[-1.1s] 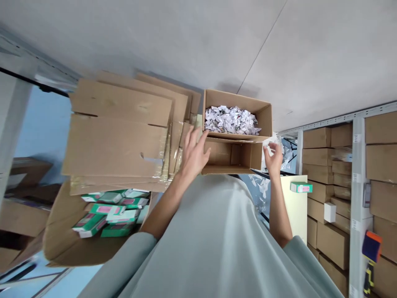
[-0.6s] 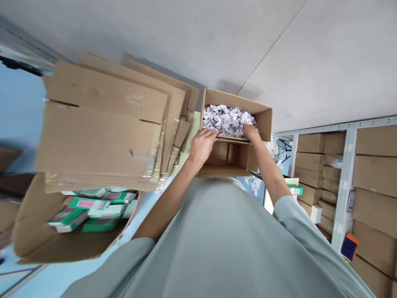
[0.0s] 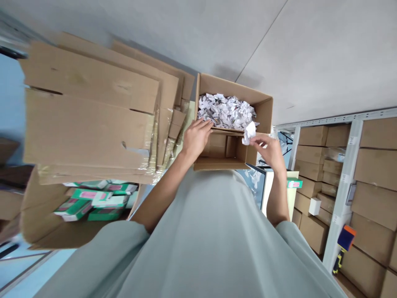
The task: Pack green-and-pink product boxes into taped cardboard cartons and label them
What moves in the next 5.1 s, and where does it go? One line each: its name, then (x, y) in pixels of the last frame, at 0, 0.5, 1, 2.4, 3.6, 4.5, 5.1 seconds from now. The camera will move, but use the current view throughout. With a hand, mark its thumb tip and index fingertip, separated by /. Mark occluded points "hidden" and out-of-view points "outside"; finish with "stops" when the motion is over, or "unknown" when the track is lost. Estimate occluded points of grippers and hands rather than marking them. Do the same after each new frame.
small open cardboard carton: (225, 151) (225, 151) (225, 151) (225, 151) (224, 150) (260, 184) (295, 230)
crumpled white paper wad: (249, 132) (235, 155) (235, 155) (235, 155) (235, 155) (262, 197) (287, 235)
crumpled white paper wad: hidden hidden hidden (224, 150) (224, 150) (253, 186) (286, 225)
crumpled white paper wad: hidden hidden hidden hidden (207, 141) (247, 169) (290, 210)
left hand: (211, 130)/(216, 124) (211, 130)/(216, 124) (211, 130)/(216, 124) (212, 129)/(217, 124) (212, 130)/(215, 125) (240, 170)/(240, 159) (291, 208)/(292, 203)
right hand: (250, 141)/(247, 141) (244, 139)/(240, 137) unknown

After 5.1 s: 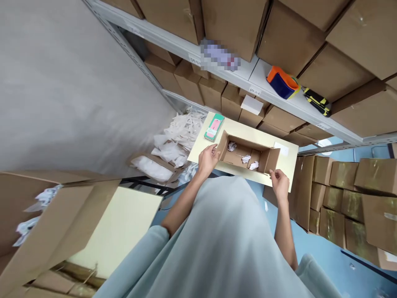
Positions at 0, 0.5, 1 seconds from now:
left hand: (218, 153)/(217, 146) (218, 132)/(207, 130) unknown
right hand: (270, 168)/(271, 176) (277, 164)/(276, 171) (286, 166)/(283, 171)

